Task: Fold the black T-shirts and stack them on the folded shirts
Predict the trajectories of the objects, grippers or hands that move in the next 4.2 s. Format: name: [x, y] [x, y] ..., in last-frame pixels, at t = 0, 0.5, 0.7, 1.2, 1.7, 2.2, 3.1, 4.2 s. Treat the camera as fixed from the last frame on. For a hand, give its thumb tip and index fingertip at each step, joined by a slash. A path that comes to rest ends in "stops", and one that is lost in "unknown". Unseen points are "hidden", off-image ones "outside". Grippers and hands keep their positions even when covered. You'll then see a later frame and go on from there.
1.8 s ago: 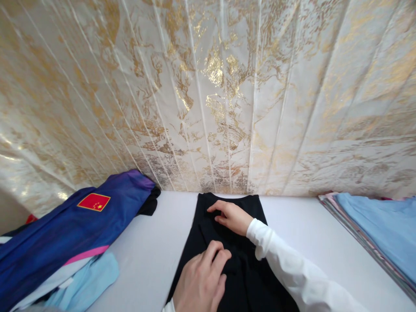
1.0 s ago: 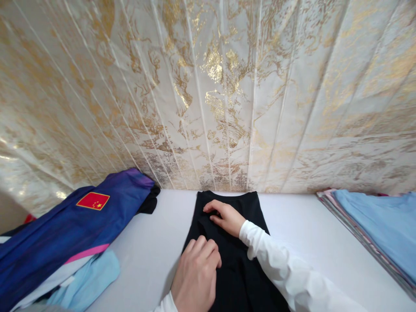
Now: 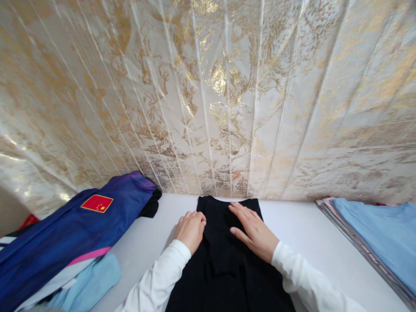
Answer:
left hand: [202, 221]/[206, 224] [201, 216]/[207, 216] [204, 218]/[210, 222] [213, 261]/[215, 254] [215, 264]/[223, 258] [211, 263]/[220, 268] [207, 220]/[206, 219] [234, 245]/[236, 222]
right hand: [232, 229]/[227, 210] [230, 253]/[226, 257] [241, 232]/[240, 238] [241, 232]/[241, 236] [243, 229]/[242, 233] [231, 246]/[231, 248] [229, 269]/[223, 271] [249, 216]/[245, 201]

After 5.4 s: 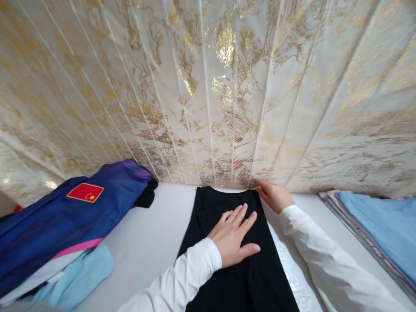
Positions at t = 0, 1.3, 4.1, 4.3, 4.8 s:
black T-shirt with colorful print: [235, 264] [226, 278] outside [234, 279] [228, 249]
left hand: [261, 250]/[257, 215] [211, 229]/[205, 205] outside [197, 212]/[197, 211] [194, 194]/[195, 192]
right hand: [258, 188]/[254, 187] [238, 229]/[236, 207] outside [283, 226]/[261, 219] [253, 194]/[250, 187]

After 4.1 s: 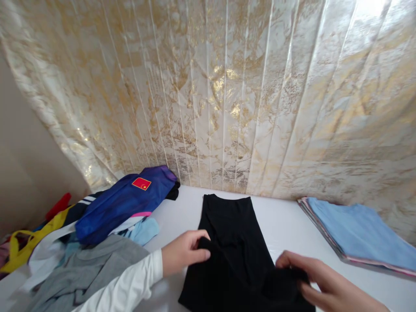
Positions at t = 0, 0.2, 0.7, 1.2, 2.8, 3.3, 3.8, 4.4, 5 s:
black T-shirt with colorful print: [234, 260] [236, 231] [231, 228] [232, 224] [224, 222] [224, 229] [227, 227] [228, 225] [231, 224]
left hand: [212, 259]/[207, 252] [215, 196]/[214, 197] [209, 192]/[209, 191] [237, 229]/[242, 215] unknown
right hand: [301, 287]/[276, 270] [263, 204]/[252, 202] [250, 194]/[248, 190] [256, 217]/[253, 206] [211, 194]/[215, 193] [205, 192]/[208, 191] [211, 190]/[209, 187] [233, 225]/[233, 210] [247, 198]/[248, 199]

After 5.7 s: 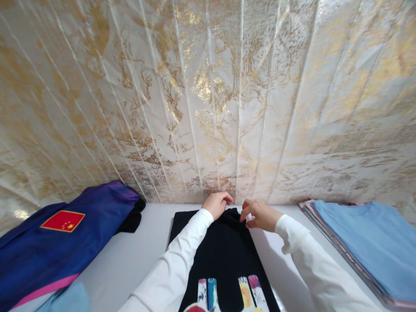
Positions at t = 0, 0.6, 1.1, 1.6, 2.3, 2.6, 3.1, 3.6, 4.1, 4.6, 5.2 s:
black T-shirt with colorful print: [221, 263] [222, 263] [223, 263] [223, 262] [208, 265] [207, 263] [208, 267] [207, 269] [211, 276] [217, 266] [213, 267]
left hand: [233, 205]/[231, 203] [230, 215]/[228, 211] [226, 211]/[224, 210] [219, 209]/[216, 207] [187, 214]/[185, 209] [186, 211]/[184, 207] [204, 257]/[192, 231] [197, 276]/[198, 245] [202, 310]/[195, 263] [219, 280]/[207, 241] [199, 246]/[192, 224]
right hand: [248, 226]/[240, 223] [239, 226]/[236, 220] [237, 209]/[238, 209] [238, 207]/[235, 200] [213, 244]/[217, 219] [212, 246]/[216, 219] [209, 251]/[211, 226] [213, 276]/[213, 244] outside/[228, 278] [219, 225]/[221, 210] [229, 215]/[230, 204]

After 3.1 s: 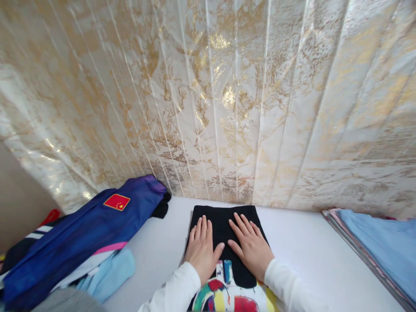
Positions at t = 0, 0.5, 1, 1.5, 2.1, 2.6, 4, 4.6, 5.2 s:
black T-shirt with colorful print: [226, 255] [227, 256] [230, 261] [235, 256] [231, 257] [228, 245] [262, 291] [259, 279] [260, 284]
left hand: [223, 246]/[213, 223] [218, 259]/[218, 234] [223, 286]/[216, 248] [237, 267]/[226, 233] [219, 235]/[212, 217] unknown
right hand: [228, 242]/[229, 221] [232, 262]/[231, 236] outside/[245, 267] [237, 221]/[239, 208] [247, 213]/[248, 204] [248, 210]/[250, 207] [277, 241]/[269, 229] [296, 239]/[295, 234] [297, 242]/[300, 234]

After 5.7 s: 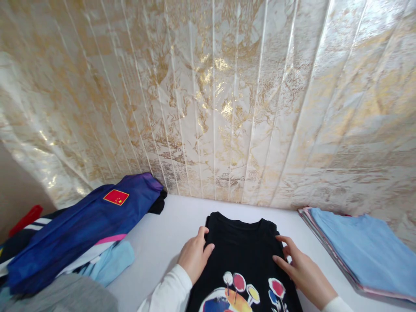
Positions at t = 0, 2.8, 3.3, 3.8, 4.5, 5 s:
black T-shirt with colorful print: [242, 265] [238, 273] [238, 265] [239, 266] [230, 262] [236, 263]
right hand: [276, 253]/[276, 240] [276, 235]/[278, 244] [269, 231]/[269, 232] [268, 228]/[269, 226] [241, 254]/[237, 230] [190, 268]/[201, 235]

